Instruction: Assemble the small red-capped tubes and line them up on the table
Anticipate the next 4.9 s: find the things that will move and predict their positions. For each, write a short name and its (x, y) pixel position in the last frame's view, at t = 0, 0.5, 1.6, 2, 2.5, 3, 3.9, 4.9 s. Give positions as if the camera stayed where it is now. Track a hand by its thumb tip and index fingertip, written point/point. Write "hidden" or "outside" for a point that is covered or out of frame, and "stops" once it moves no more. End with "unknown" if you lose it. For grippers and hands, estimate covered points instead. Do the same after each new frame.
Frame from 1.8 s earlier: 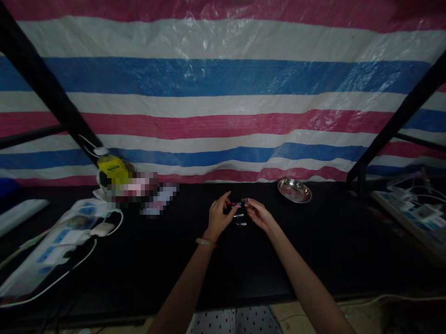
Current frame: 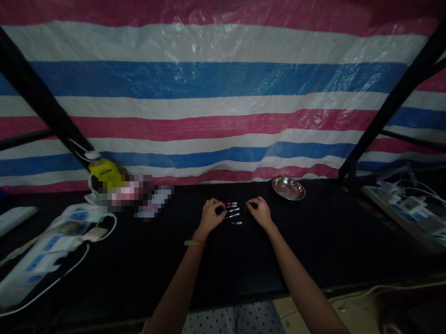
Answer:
black pen-like tube: (231, 210) (231, 210) (230, 205) (247, 189) (246, 195) (232, 200) (228, 212) (228, 212)
left hand: (225, 211)/(226, 210) (224, 208)/(227, 208) (215, 202)/(215, 198) (209, 199)/(208, 197) (212, 197)/(213, 197) (224, 201)/(226, 202) (222, 208)/(225, 207) (228, 208)/(226, 211)
right hand: (247, 203)/(246, 204) (243, 203)/(241, 201) (237, 206)/(237, 204) (251, 194)/(252, 195) (250, 197)/(251, 197) (244, 202)/(241, 201) (247, 202)/(244, 201) (239, 204)/(237, 199)

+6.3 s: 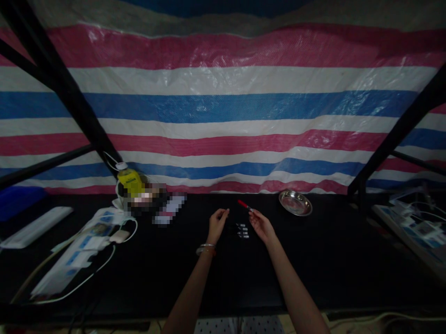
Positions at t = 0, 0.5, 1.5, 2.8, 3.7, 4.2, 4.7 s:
red pen-like tube: (245, 205) (236, 214) (236, 216) (237, 215) (237, 215) (237, 217) (238, 220)
right hand: (254, 213)/(253, 210) (247, 216)/(246, 215) (261, 210)/(259, 221) (263, 211)/(261, 217) (260, 210)/(259, 221) (263, 211)/(263, 216) (270, 211)/(269, 214)

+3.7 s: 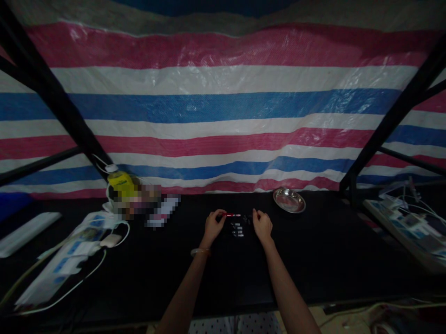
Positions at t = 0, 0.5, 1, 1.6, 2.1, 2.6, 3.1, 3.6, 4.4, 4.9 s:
left hand: (225, 216)/(227, 214) (225, 217)/(227, 216) (223, 215)/(225, 213) (220, 211)/(222, 213) (207, 209)/(209, 214) (203, 209)/(209, 218) (207, 207)/(211, 216) (211, 206)/(215, 214) stops
right hand: (255, 209)/(253, 220) (257, 210)/(258, 215) (265, 210)/(264, 212) (266, 205)/(265, 206) (266, 203)/(265, 205) (270, 204)/(267, 208) stops

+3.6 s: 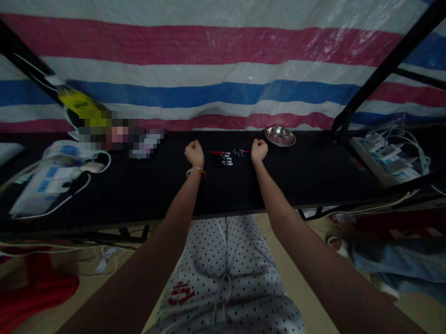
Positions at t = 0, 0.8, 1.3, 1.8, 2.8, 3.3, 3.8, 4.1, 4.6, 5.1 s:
left hand: (195, 140)/(200, 148) (197, 140)/(202, 147) (197, 140)/(202, 146) (196, 140)/(202, 147) (197, 140)/(202, 147) (200, 142)/(202, 151) (234, 159)/(237, 152) (232, 157)/(237, 153) (229, 152)/(233, 150) (225, 150)/(229, 149)
right hand: (258, 140)/(255, 146) (256, 141)/(255, 146) (257, 141)/(254, 146) (257, 141)/(255, 146) (257, 141)/(255, 147) (243, 151)/(243, 150) (235, 156)/(234, 153) (237, 156)/(235, 153) (241, 150)/(239, 149) (236, 152)/(233, 150)

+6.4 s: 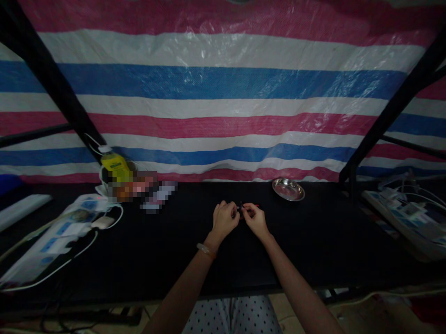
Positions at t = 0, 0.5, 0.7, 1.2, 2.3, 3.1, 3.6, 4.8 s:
left hand: (236, 212)/(236, 214) (243, 216)/(238, 219) (244, 216)/(238, 220) (225, 201)/(227, 209) (229, 201)/(231, 210) (219, 201)/(218, 210) (216, 201)/(217, 207) (245, 213)/(246, 205)
right hand: (242, 209)/(242, 207) (245, 206)/(244, 206) (245, 207)/(244, 205) (242, 210)/(238, 206) (237, 213)/(233, 207) (236, 217)/(234, 213) (237, 217)/(235, 215) (251, 207)/(247, 197)

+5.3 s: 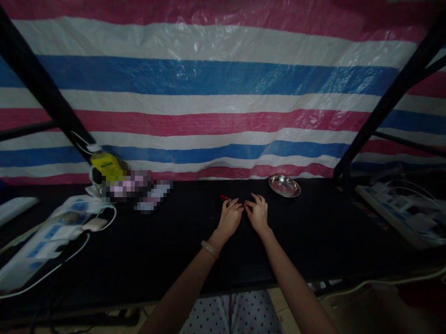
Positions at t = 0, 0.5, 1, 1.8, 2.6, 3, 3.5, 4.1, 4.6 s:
black pen-like tube: hidden hidden hidden hidden (228, 204) (229, 204) (231, 201) (238, 202) (235, 202)
left hand: (241, 211)/(246, 209) (246, 214)/(249, 216) (239, 206)/(244, 197) (241, 207)/(244, 204) (219, 201)/(216, 205) (219, 199)/(218, 201) (225, 202)/(228, 195) (238, 206)/(238, 201) (232, 200)/(236, 205)
right hand: (247, 205)/(243, 205) (257, 199)/(256, 191) (245, 204)/(244, 192) (244, 202)/(242, 197) (243, 204)/(241, 200) (244, 202)/(242, 197) (249, 203)/(249, 194) (247, 205)/(247, 192) (247, 200)/(247, 199)

